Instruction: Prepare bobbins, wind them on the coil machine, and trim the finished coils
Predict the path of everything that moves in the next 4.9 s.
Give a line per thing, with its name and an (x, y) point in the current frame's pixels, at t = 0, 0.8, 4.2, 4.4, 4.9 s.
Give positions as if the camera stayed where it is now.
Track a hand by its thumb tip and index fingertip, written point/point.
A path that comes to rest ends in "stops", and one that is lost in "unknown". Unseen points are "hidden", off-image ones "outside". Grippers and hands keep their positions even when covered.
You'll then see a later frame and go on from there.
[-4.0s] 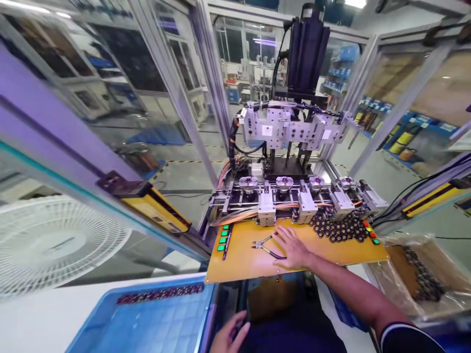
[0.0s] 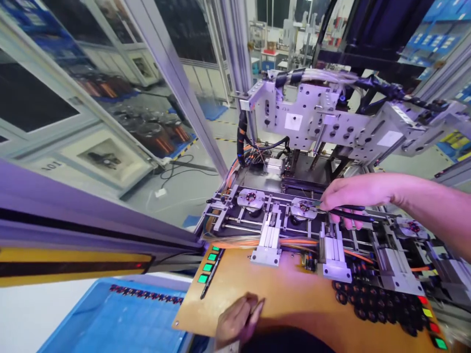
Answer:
wire cutters with dark handles: (335, 212) (330, 212) outside outside (299, 299)
left hand: (258, 302)/(258, 302) (258, 301)/(259, 302) (267, 312)/(264, 307) (275, 315)/(273, 302) (285, 333)/(287, 318)
right hand: (321, 211)/(332, 221) (317, 211)/(330, 219) outside/(445, 299) outside/(339, 333) (311, 310)/(304, 302)

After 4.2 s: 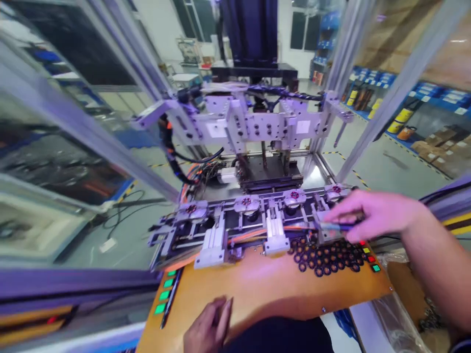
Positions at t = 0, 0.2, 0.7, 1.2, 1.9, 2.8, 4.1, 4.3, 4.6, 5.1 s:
wire cutters with dark handles: (331, 227) (276, 294) (260, 280) (261, 276) stops
copper-wound coil: (191, 209) (191, 209) (191, 209) (191, 209) (193, 207) (206, 296) (212, 292) stops
copper-wound coil: (247, 203) (247, 203) (247, 203) (247, 203) (243, 197) (230, 283) stops
copper-wound coil: (295, 196) (295, 196) (295, 196) (295, 196) (295, 196) (295, 196) (293, 200) (203, 299) (205, 313) (212, 305)
copper-wound coil: (336, 190) (336, 190) (336, 190) (336, 190) (336, 190) (336, 190) (342, 189) (304, 275) (224, 306) (222, 299)
left hand: (228, 306)/(227, 304) (236, 305)/(236, 296) (243, 315)/(247, 302) (174, 227)/(179, 214) (193, 215)/(193, 208) (205, 308)/(208, 302) (289, 216)/(289, 214) (196, 315)/(204, 314) (204, 321)/(205, 319) outside/(182, 340)
right hand: (350, 242)/(323, 227) (292, 313)/(272, 288) (270, 286)/(266, 283) (250, 218)/(244, 209) (240, 208)/(243, 205) (258, 291)/(249, 284) (345, 204)/(343, 202) (305, 286)/(299, 286) (226, 320)/(219, 321) (304, 275)/(299, 272)

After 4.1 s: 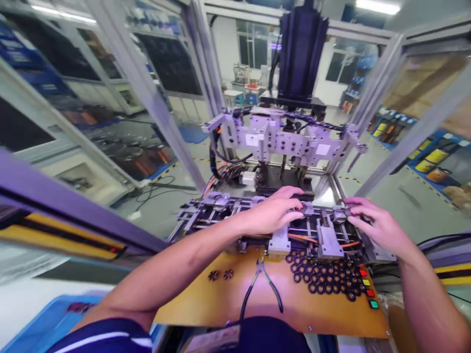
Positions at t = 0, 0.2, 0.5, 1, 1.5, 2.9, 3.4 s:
copper-wound coil: (302, 208) (214, 270) (204, 293) (211, 288) stops
copper-wound coil: (347, 209) (299, 279) (221, 292) (220, 285) stops
stack of empty black bobbins: hidden hidden hidden (298, 278) (243, 303) (223, 194) (222, 195)
left hand: (297, 218)/(296, 218) (209, 278)/(214, 280) (203, 298)/(204, 297) (189, 317)/(187, 302) (235, 327)/(243, 297) (204, 288)/(198, 269) (204, 286)/(199, 269)
right hand: (347, 222)/(346, 221) (298, 287)/(293, 285) (221, 303)/(216, 302) (298, 286)/(293, 282) (240, 324)/(229, 322) (215, 197)/(214, 199) (214, 197)/(216, 199)

